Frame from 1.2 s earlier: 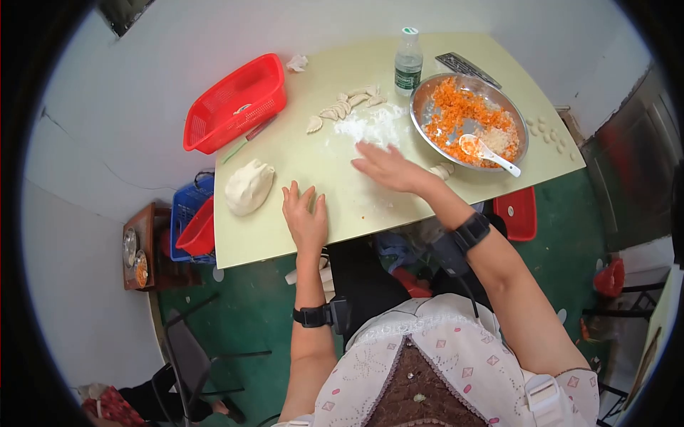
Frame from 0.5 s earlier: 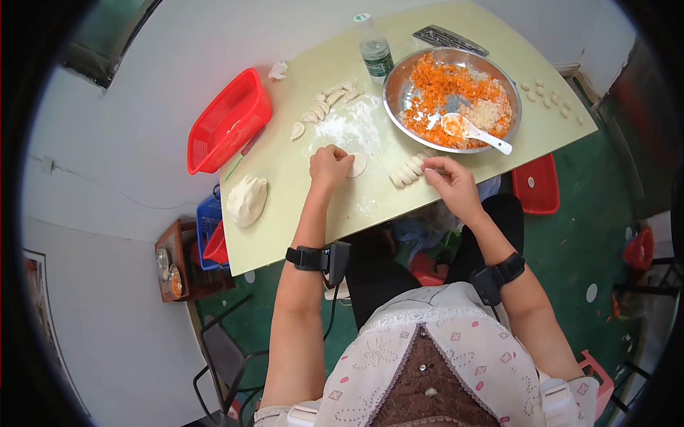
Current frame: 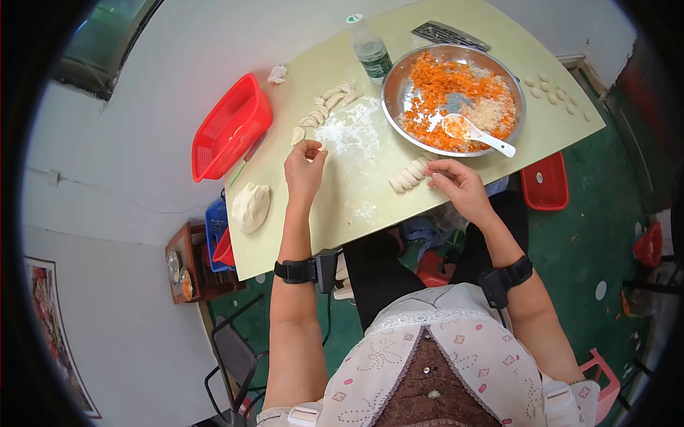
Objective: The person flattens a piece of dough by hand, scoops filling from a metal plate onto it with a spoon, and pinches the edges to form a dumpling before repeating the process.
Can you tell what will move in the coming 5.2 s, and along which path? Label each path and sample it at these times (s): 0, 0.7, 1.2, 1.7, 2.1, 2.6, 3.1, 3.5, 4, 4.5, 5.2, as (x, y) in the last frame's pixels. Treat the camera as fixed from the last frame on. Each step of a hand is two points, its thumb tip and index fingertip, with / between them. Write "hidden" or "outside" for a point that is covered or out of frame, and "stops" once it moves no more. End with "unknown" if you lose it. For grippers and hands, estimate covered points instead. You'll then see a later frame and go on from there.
round flat dough wrapper: (314, 153) (335, 164) (349, 172) stops
left hand: (323, 153)/(319, 148) (377, 198)/(354, 161) (370, 197)/(345, 164) (366, 195)/(342, 157) (378, 201)/(350, 164) (374, 201)/(354, 165) (369, 197)/(342, 164) (360, 195)/(339, 159) (385, 199)/(354, 160) (384, 201)/(359, 161) (368, 187)/(344, 158)

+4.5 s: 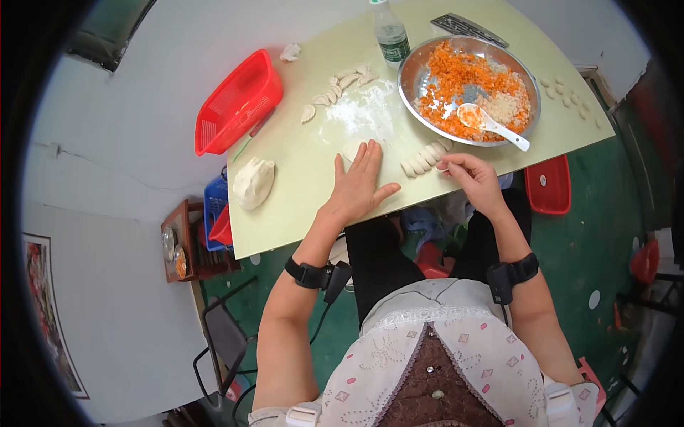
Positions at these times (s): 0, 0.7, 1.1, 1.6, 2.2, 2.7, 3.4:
left hand: (395, 184)/(372, 141) (379, 168)/(356, 138) (382, 172)/(357, 138) (372, 174)/(359, 143) (358, 147)/(351, 146) (349, 147)/(346, 141) (349, 186)/(344, 163)

